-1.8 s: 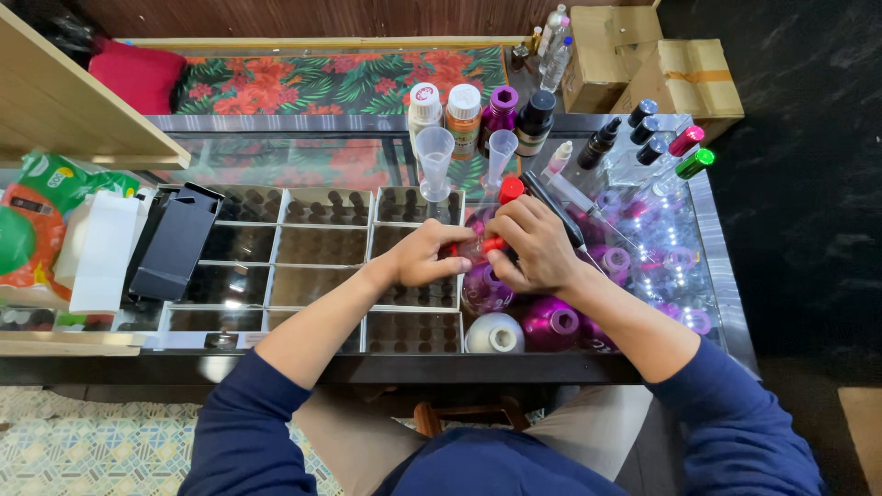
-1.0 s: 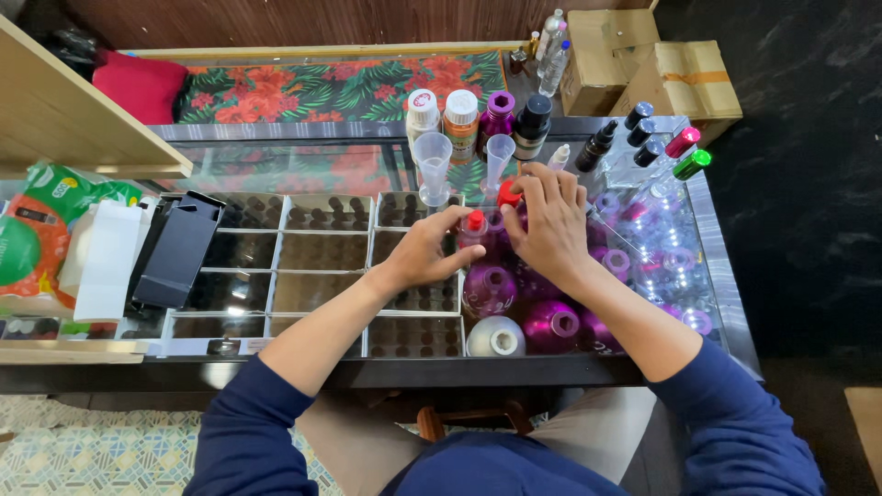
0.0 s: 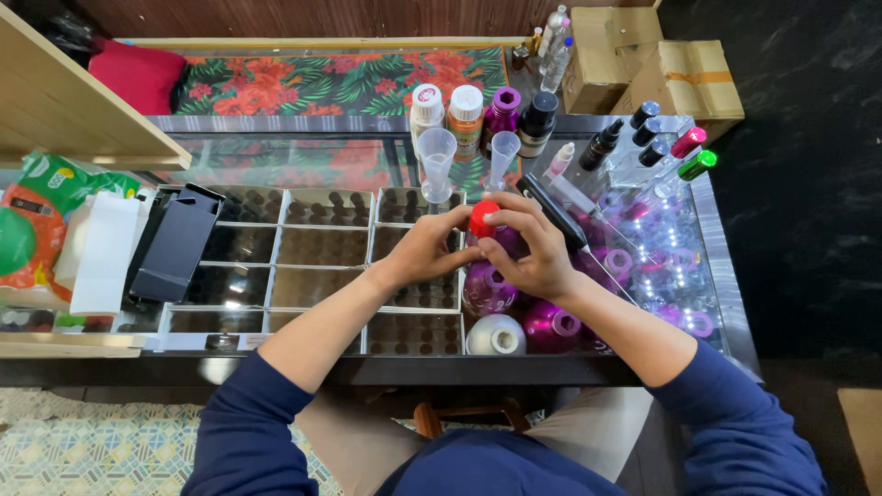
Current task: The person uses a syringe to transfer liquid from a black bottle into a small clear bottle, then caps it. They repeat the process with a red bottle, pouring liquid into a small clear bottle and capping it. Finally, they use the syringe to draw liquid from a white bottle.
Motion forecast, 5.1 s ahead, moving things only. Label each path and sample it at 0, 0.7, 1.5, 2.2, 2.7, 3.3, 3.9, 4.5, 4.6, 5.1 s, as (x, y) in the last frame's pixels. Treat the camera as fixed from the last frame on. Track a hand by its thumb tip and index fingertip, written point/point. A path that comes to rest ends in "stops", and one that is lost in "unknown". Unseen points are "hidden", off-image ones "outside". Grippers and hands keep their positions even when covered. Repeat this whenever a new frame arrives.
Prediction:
small clear bottle with red nozzle: (477, 240) (476, 240) (381, 141) (380, 129) (386, 134) stops
red bottle cap: (484, 218) (485, 218) (365, 117) (371, 101) stops
large clear measuring cylinder: (437, 163) (437, 163) (437, 163) (437, 163) (437, 163) (428, 165) (373, 153) stops
small clear measuring cylinder: (502, 158) (502, 158) (502, 158) (502, 158) (502, 158) (506, 154) (442, 184) (407, 188) (406, 186) (442, 164)
silver-white aluminium bottle: (426, 121) (426, 121) (426, 121) (426, 121) (426, 121) (426, 121) (426, 121) (422, 135) (426, 145) (483, 228)
white cap with red logo: (427, 98) (427, 98) (427, 98) (427, 98) (427, 98) (427, 98) (427, 98) (426, 102) (441, 132) (490, 195)
left hand: (491, 256)/(488, 220) (489, 251)/(491, 215) (386, 135)/(375, 132) (396, 130)/(368, 109) (439, 203)/(417, 189) (456, 219)/(440, 199) (436, 220)/(416, 205) (410, 215)/(402, 213) (410, 214)/(401, 213) (438, 205)/(436, 193)
right hand: (480, 237)/(487, 216) (473, 242)/(486, 221) (486, 239)/(484, 193) (484, 238)/(480, 195) (473, 237)/(465, 207) (464, 236)/(484, 193) (451, 249)/(450, 227) (425, 151)/(425, 98) (420, 155)/(438, 131) (472, 216)/(503, 167)

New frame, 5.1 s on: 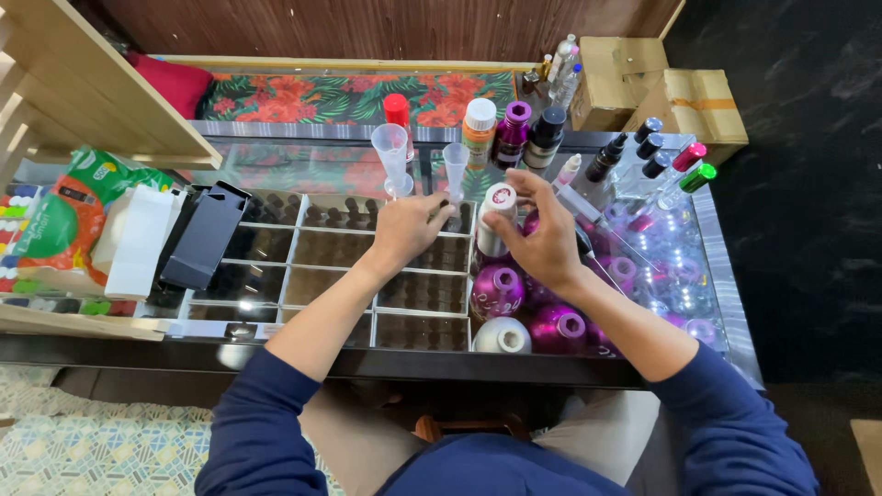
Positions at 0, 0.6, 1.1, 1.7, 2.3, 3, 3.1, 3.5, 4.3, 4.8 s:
silver-white aluminium bottle: (493, 227) (491, 235) (490, 237) (489, 238) (489, 238) (490, 237) (490, 236) (490, 238) (485, 233) (477, 248)
white cap with red logo: (500, 198) (497, 218) (498, 216) (498, 216) (498, 217) (498, 216) (503, 215) (505, 197) (508, 200) (511, 203)
left hand: (449, 210)/(447, 199) (494, 262)/(497, 210) (493, 262)/(498, 212) (492, 263)/(497, 214) (493, 265)/(498, 214) (494, 263)/(501, 212) (494, 263)/(501, 213) (497, 261)/(499, 210) (489, 253)/(495, 204) (491, 276)/(494, 231)
right hand: (483, 218)/(513, 173) (483, 234)/(496, 196) (497, 229)/(495, 186) (512, 225)/(508, 185) (510, 228)/(518, 173) (484, 236)/(517, 172) (491, 234)/(522, 174) (505, 217)/(510, 206) (489, 230)/(500, 204) (499, 224)/(518, 232)

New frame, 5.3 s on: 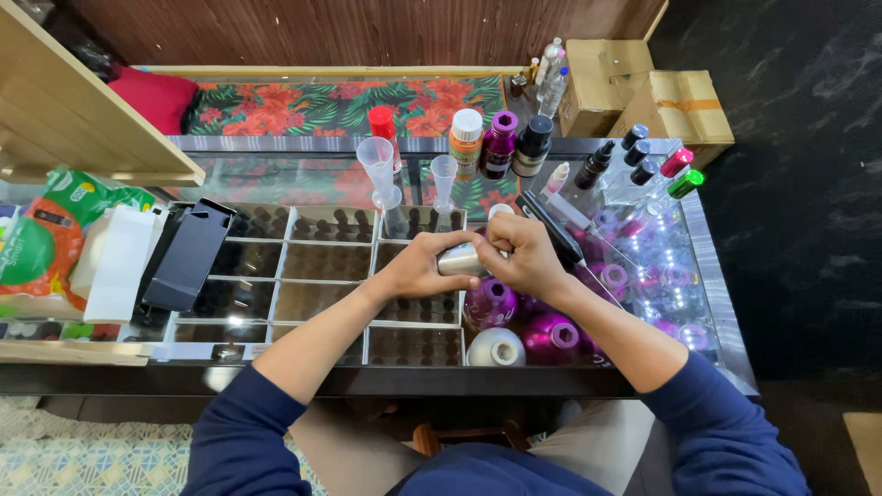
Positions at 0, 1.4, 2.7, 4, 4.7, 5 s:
plastic syringe with long needle: (569, 211) (569, 211) (569, 211) hidden (551, 200) (529, 190)
left hand: (479, 286)/(484, 250) (475, 271)/(483, 227) stops
right hand: (475, 236)/(512, 252) (478, 239)/(494, 233) (478, 229)/(479, 241) (536, 204)/(527, 189) (561, 207)/(561, 199) (533, 197)/(530, 176)

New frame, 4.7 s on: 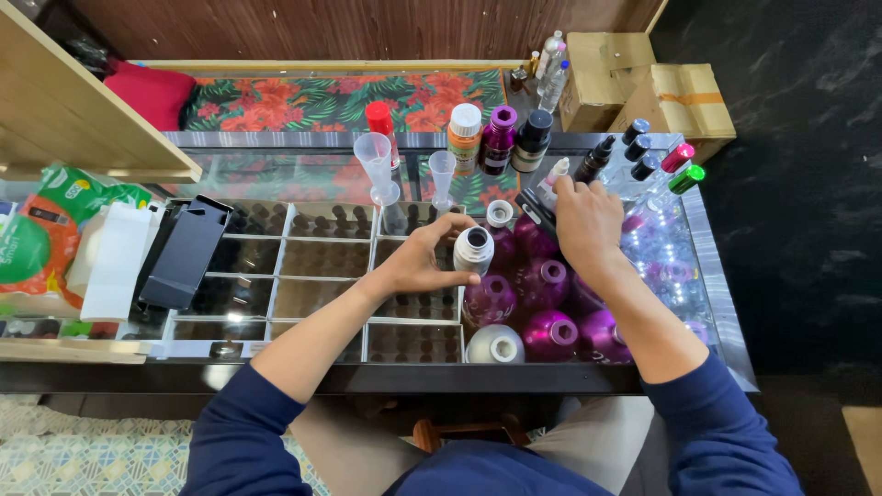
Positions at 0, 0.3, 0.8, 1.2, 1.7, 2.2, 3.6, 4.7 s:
silver-white aluminium bottle: (473, 255) (475, 253) (477, 254) (476, 255) (478, 264) (477, 274) (473, 278) (469, 277)
plastic syringe with long needle: (551, 197) (530, 187) (513, 208) (523, 199) (563, 145) (542, 134) (513, 175) (508, 179)
left hand: (479, 279)/(478, 225) (480, 277)/(480, 226) (480, 276)/(480, 224) (485, 281)/(481, 225) (475, 269)/(490, 232) (476, 269)/(494, 250) (475, 267)/(489, 256) (472, 264)/(484, 258)
right hand: (562, 203)/(562, 195) (533, 193)/(531, 172) (518, 189)/(504, 184) (525, 181)/(516, 176) (583, 134)/(569, 127) (559, 120)/(546, 107) (530, 139)/(506, 148) (531, 148)/(496, 149)

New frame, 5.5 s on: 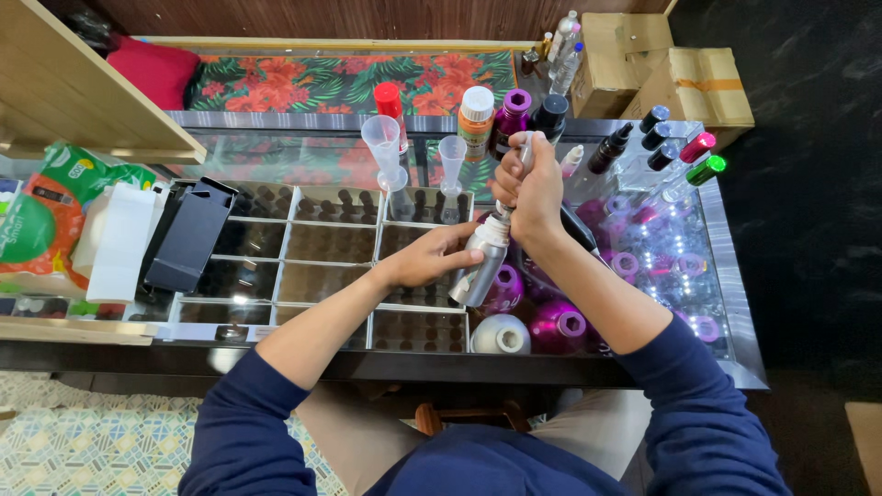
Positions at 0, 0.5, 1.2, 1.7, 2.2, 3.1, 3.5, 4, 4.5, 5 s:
small clear measuring cylinder: (452, 164) (452, 164) (452, 164) (452, 164) (452, 164) (452, 164) (452, 164) (451, 164) (455, 175) (446, 219)
plastic syringe with long needle: (520, 168) (519, 165) (519, 165) (528, 162) (530, 161) (593, 121) (584, 134) stops
left hand: (484, 252)/(493, 249) (483, 255)/(496, 247) (482, 254)/(494, 246) (486, 258)/(492, 255) (485, 259)/(492, 254) (487, 278)/(498, 232) (490, 276)/(499, 223) (455, 201)/(439, 180) (459, 205)/(433, 156) (437, 203)/(459, 200)
right hand: (538, 134)/(514, 141) (539, 124)/(510, 138) (541, 121)/(515, 129) (556, 122)/(532, 134) (556, 121)/(530, 131) (603, 114)/(609, 101) (589, 129)/(588, 119) (602, 130)/(591, 124) (597, 134)/(585, 129) (604, 133)/(594, 124)

